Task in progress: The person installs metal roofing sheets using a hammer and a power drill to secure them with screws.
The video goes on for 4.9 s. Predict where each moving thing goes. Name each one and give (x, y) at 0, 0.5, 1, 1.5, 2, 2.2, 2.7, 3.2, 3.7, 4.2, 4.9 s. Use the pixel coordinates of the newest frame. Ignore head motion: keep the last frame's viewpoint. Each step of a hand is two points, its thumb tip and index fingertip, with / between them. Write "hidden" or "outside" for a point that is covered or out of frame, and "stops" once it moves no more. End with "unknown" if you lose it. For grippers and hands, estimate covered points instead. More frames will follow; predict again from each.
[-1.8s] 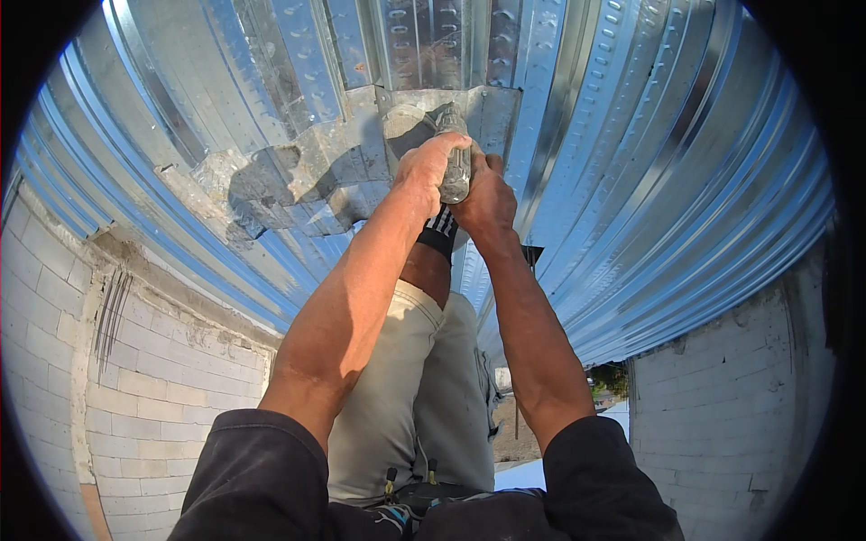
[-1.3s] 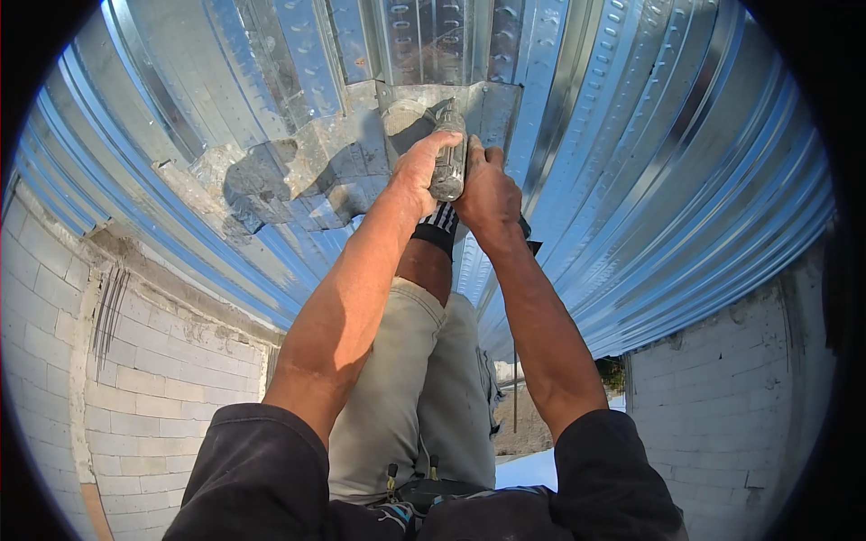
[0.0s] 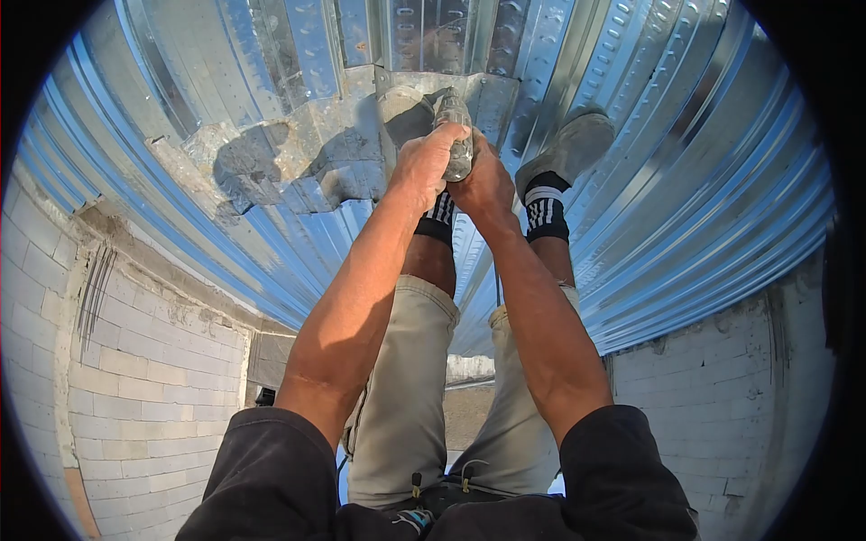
gray cordless power drill: (455, 138) (449, 139) (448, 141) (450, 141) (449, 136) (452, 133) (449, 140) (661, 310) (660, 422) (692, 463) (616, 528)
small dark roofing screws: hidden hidden hidden hidden hidden hidden hidden hidden (264, 418) (253, 460) (327, 452)
left hand: (460, 128)/(461, 137) (457, 122)/(451, 134) (454, 126)/(447, 133) (454, 119)/(447, 128) (454, 114)/(451, 122) (457, 108)/(455, 118) (431, 125)/(432, 137) (292, 331)/(302, 312) (265, 422)/(276, 410) (252, 460)/(266, 453) (313, 446)/(321, 440)
right hand: (443, 168)/(473, 130) (432, 165)/(459, 139) (431, 164)/(459, 138) (435, 169)/(462, 132) (436, 164)/(462, 128) (444, 158)/(466, 127) (456, 168)/(478, 125) (642, 351)/(689, 289) (638, 446)/(663, 415) (641, 493)/(670, 453) outside/(622, 515)

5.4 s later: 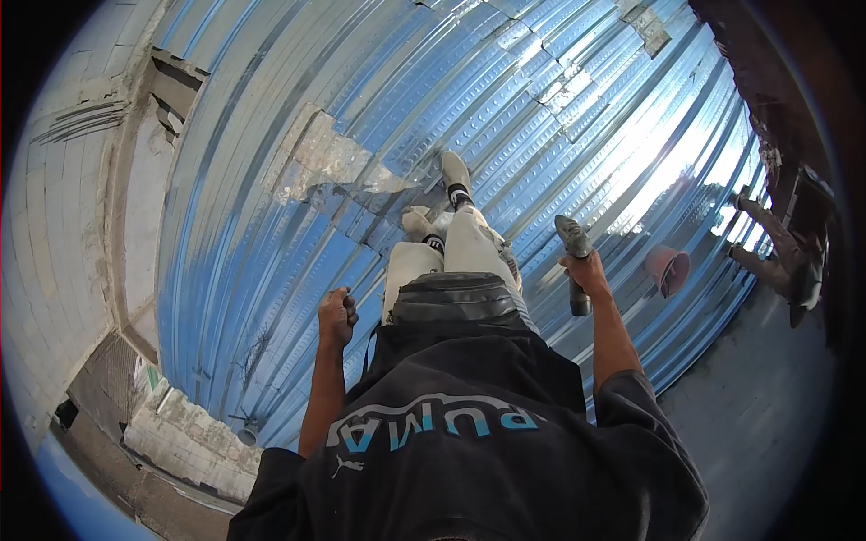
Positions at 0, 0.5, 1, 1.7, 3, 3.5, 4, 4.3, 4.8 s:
gray cordless power drill: (575, 242) (563, 305) (575, 244) (556, 188) (441, 241) (392, 287) (383, 296) (391, 262) (385, 210)
small dark roofing screws: (348, 303) (356, 350) (363, 299) (364, 300) (372, 267) (357, 293) (350, 306) (369, 274) hidden
left hand: (345, 291)/(348, 291) (349, 340)/(354, 341) (355, 290)/(362, 290) (354, 292)/(361, 292) (357, 260)/(363, 258) (345, 286)/(347, 285) (340, 299)/(342, 299) (360, 266)/(364, 267) (371, 213)/(374, 207)
right hand: (562, 260)/(567, 260) (551, 324)/(557, 320) (568, 270)/(574, 268) (556, 215)/(559, 204) (456, 268)/(435, 240) (406, 304)/(386, 284) (392, 313)/(388, 294) (403, 284)/(396, 264) (388, 216)/(377, 205)

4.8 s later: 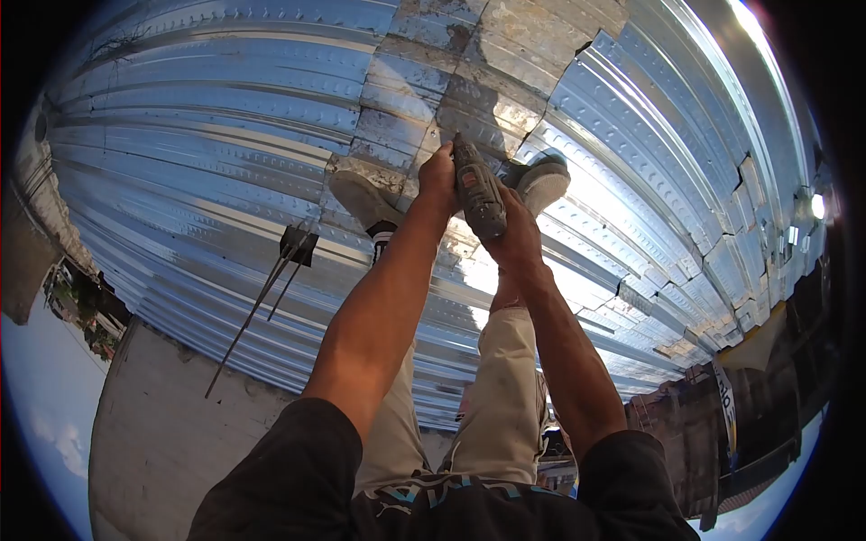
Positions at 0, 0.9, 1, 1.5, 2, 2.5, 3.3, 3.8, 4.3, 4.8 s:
gray cordless power drill: (478, 189) (447, 137) (447, 131) (451, 133) (448, 127) (444, 128) (448, 131) (452, 133) (453, 146) (453, 143)
left hand: (450, 140)/(465, 144) (458, 124)/(456, 141) (458, 125)/(452, 142) (462, 136)/(459, 160) (452, 121)/(460, 141) stops
right hand: (478, 221)/(489, 179) (449, 168)/(467, 133) (450, 165)/(467, 130) (460, 178)/(472, 132) (459, 168)/(469, 122) unknown

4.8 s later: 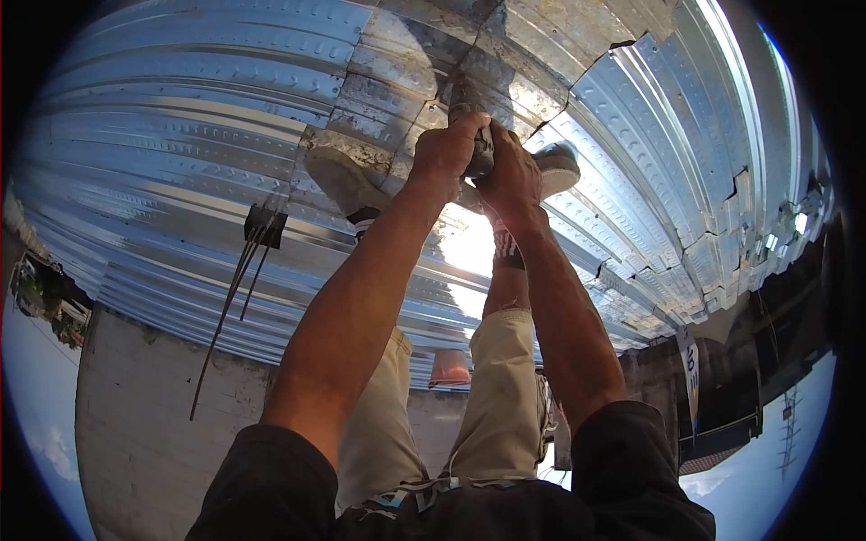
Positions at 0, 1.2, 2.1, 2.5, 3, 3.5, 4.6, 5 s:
left hand: (484, 116)/(478, 131) (478, 119)/(473, 132) (480, 122)/(465, 146) (480, 122)/(466, 149) (463, 54)/(416, 45) (459, 53)/(438, 34) stops
right hand: (473, 166)/(492, 125) (476, 172)/(503, 112) (458, 169)/(484, 129) (455, 169)/(484, 129) (448, 157)/(478, 134) (452, 145)/(487, 149) (444, 150)/(472, 140) (442, 150)/(466, 135)

